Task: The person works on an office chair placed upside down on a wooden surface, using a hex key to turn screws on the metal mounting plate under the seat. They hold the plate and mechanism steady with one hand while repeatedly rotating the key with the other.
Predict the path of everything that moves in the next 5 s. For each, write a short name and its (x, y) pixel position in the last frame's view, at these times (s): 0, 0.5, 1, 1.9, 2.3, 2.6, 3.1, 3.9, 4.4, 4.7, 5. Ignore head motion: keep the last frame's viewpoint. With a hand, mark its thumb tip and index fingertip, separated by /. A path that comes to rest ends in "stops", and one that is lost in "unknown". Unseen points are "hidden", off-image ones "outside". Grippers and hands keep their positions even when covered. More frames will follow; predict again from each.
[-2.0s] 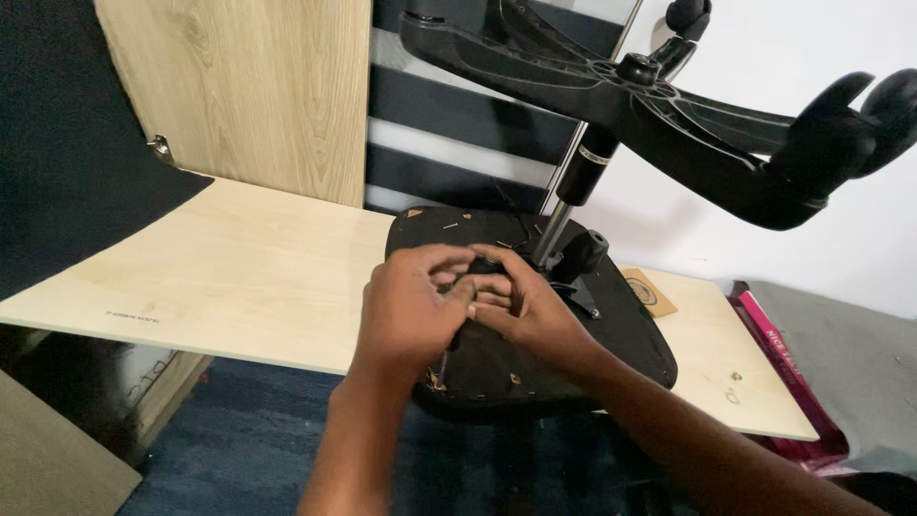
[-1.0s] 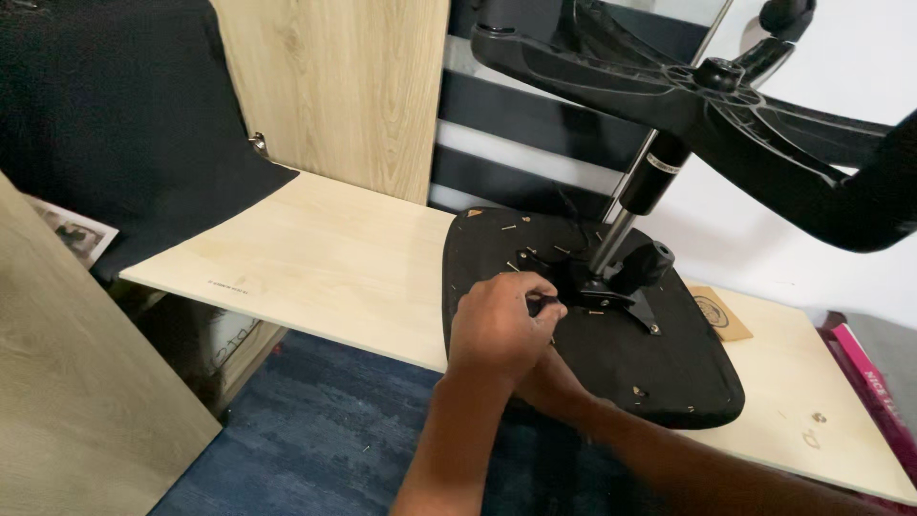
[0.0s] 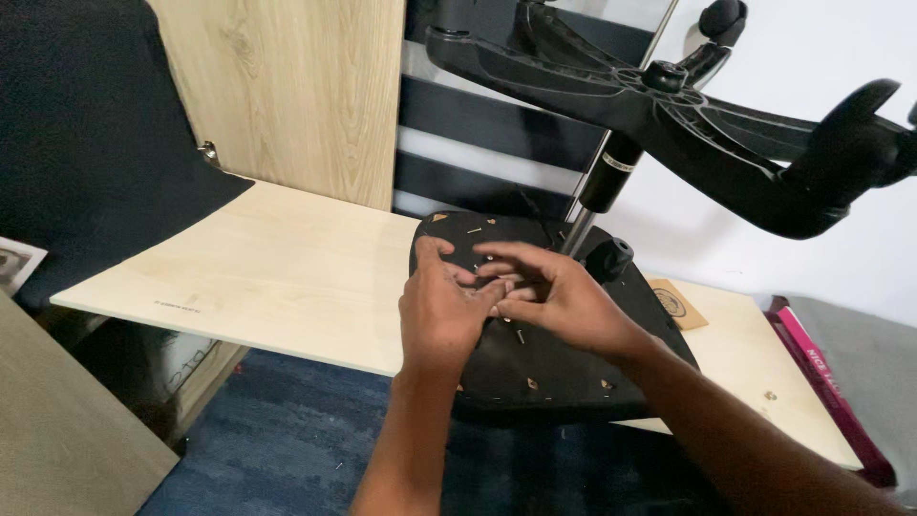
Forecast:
black-handled screwdriver: (479, 304) (479, 331) (479, 331) (476, 343) (478, 337) (486, 326) (496, 318) (496, 313) (476, 309) (476, 301) (470, 314)
left hand: (502, 289)/(448, 254) (451, 382)/(459, 373) (457, 386)/(458, 378) (455, 388)/(456, 382) (463, 384)/(461, 385) (461, 388)/(460, 387) (471, 376)/(469, 376) (465, 379)/(462, 378) (459, 387)/(456, 379) (462, 391)/(450, 378) (456, 390)/(448, 375)
right hand: (499, 309)/(482, 253) (495, 325)/(482, 295) (487, 326)/(474, 304) (483, 331)/(469, 310) (497, 328)/(467, 310) (491, 319)/(469, 289) (503, 314)/(483, 281) (502, 313)/(477, 285) (484, 308)/(463, 280) (489, 294)/(470, 262) (466, 299)/(460, 286)

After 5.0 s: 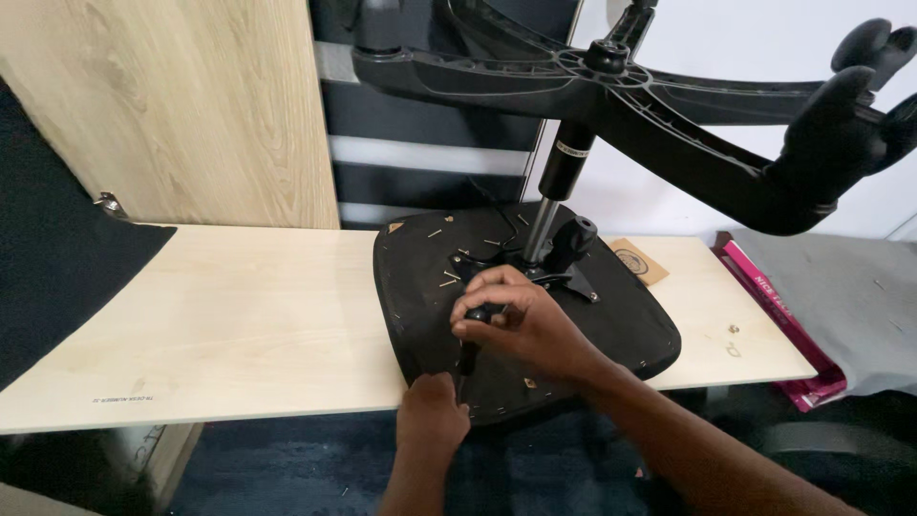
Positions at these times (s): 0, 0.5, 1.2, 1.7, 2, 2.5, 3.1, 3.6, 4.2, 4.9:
black-handled screwdriver: (470, 345) (478, 334) (483, 324) (473, 345) (478, 344) (484, 331) (484, 342) (484, 343) (489, 351) (494, 344)
left hand: (459, 407)/(448, 393) (452, 397)/(451, 390) (457, 392)/(457, 389) (460, 382)/(457, 378) (458, 392)/(456, 389) (458, 398)/(461, 392) (459, 407)/(459, 389) (457, 398)/(459, 386) (458, 385)/(456, 387) (459, 395)/(458, 389)
right hand: (463, 331)/(452, 318) (475, 316)/(461, 300) (493, 308)/(467, 288) (474, 360)/(444, 339) (491, 343)/(451, 327) (500, 319)/(470, 304) (488, 326)/(458, 304) (492, 334)/(471, 310) (496, 334)/(470, 322) (506, 335)/(478, 317)

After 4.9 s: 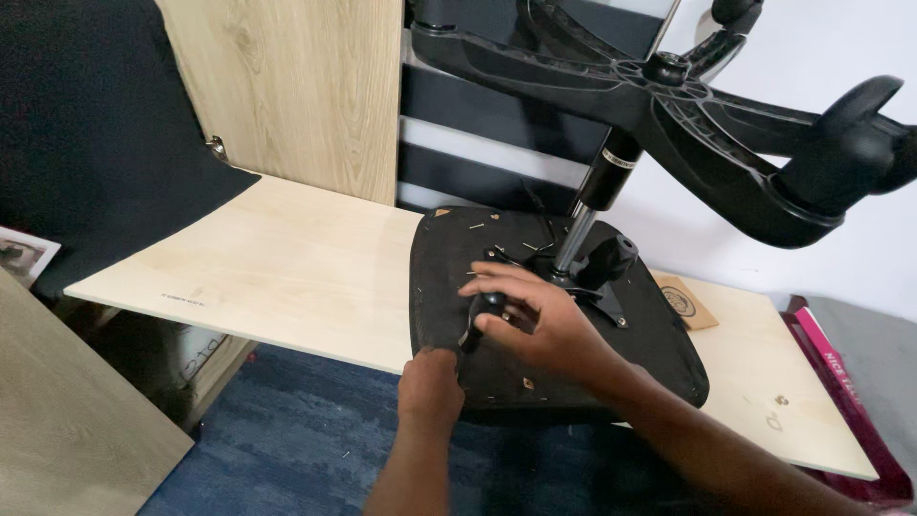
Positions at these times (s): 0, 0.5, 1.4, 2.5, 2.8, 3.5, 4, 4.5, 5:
black-handled screwdriver: (477, 325) (474, 326) (456, 311) (474, 321) (475, 324) (474, 327) (462, 331) stops
right hand: (490, 320)/(468, 296) (484, 309)/(468, 288) (476, 301)/(448, 276) (488, 310)/(471, 285) (483, 317)/(469, 295) (481, 317)/(460, 289) (476, 335)/(446, 307) (467, 328)/(453, 298) (469, 310)/(448, 286)

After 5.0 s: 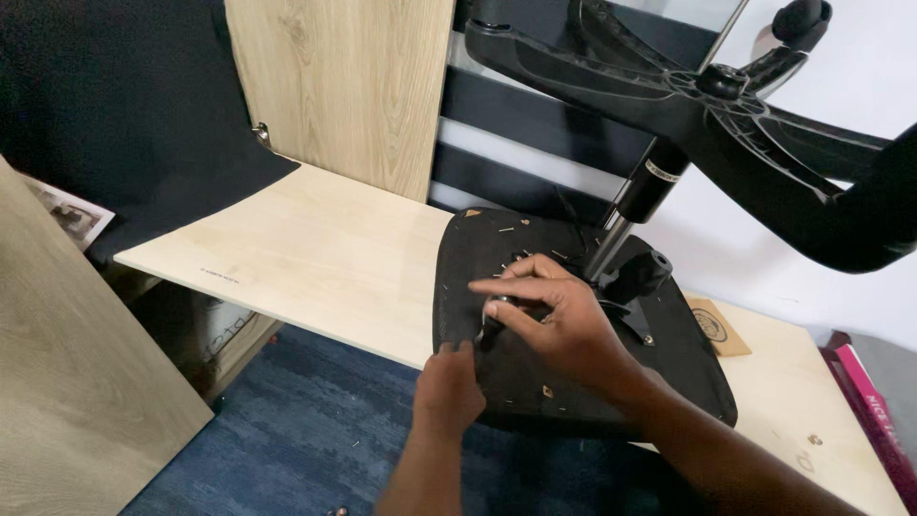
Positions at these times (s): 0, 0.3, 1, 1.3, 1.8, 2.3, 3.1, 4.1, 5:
black-handled screwdriver: (491, 330) (486, 327) (493, 322) (487, 320) (487, 319) (482, 317) (481, 310) (494, 304) (504, 337)
left hand: (475, 385)/(468, 367) (471, 380)/(467, 367) (468, 380)/(469, 375) (471, 379)/(468, 371) (472, 370)/(472, 369) (465, 371)/(466, 372) (474, 373)/(467, 374) (476, 369)/(473, 371) (504, 374)/(488, 356)
right hand: (498, 313)/(479, 287) (489, 316)/(471, 292) (501, 310)/(480, 280) (492, 314)/(477, 284) (491, 308)/(479, 279) (487, 307)/(472, 273) (483, 298)/(469, 275) (503, 286)/(485, 262) (516, 338)/(491, 309)

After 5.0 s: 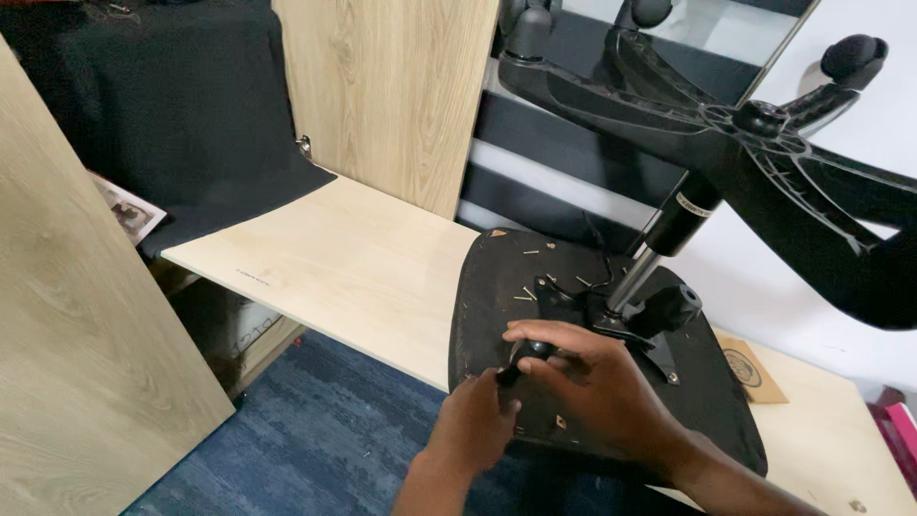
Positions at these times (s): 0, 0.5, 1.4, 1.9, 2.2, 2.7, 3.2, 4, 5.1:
black-handled screwdriver: (519, 364) (527, 356) (517, 361) (506, 364) (496, 361) (512, 359) (524, 352) (524, 352) (513, 360)
left hand: (517, 402)/(502, 381) (523, 381)/(513, 363) (506, 396)/(501, 362) (476, 426)/(480, 414) (475, 424)/(481, 409) (482, 398)/(483, 405) (492, 403)/(487, 400) (485, 400)/(485, 405) (487, 415)/(483, 404)
right hand: (529, 368)/(506, 336) (535, 365)/(517, 314) (528, 359)/(514, 323) (525, 364)/(515, 329) (518, 363)/(510, 325) (531, 348)/(523, 322) (547, 350)/(532, 328) (540, 349)/(515, 322) (515, 376)/(504, 341)

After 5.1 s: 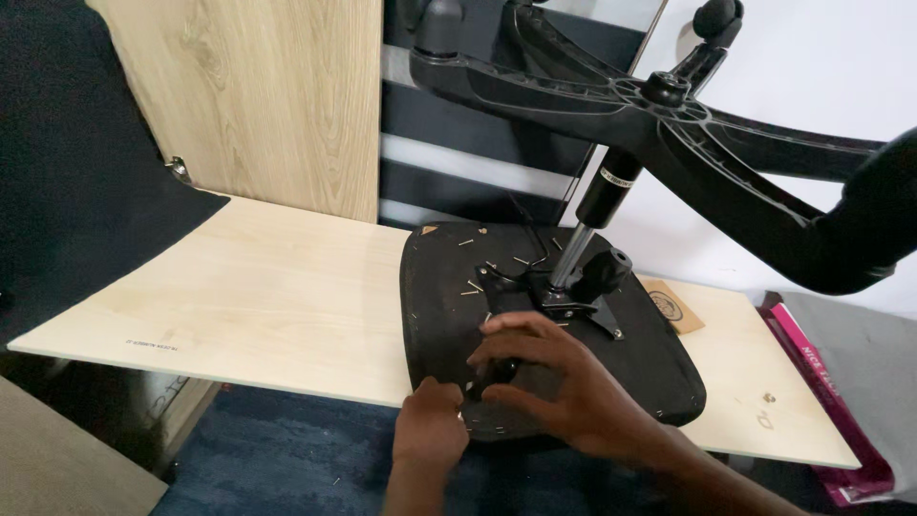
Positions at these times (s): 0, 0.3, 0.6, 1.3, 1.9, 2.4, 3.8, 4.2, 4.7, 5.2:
black-handled screwdriver: (490, 376) (485, 373) (491, 367) (484, 362) (484, 361) (476, 357) (482, 352) (481, 349) (479, 351) (491, 339)
right hand: (496, 392)/(477, 358) (497, 381)/(468, 338) (506, 370)/(485, 328) (496, 352)/(477, 329) (495, 361)/(477, 334) (481, 351)/(460, 315) (489, 343)/(466, 310) (492, 337)/(469, 314) (500, 343)/(473, 320) (510, 327)/(489, 299)

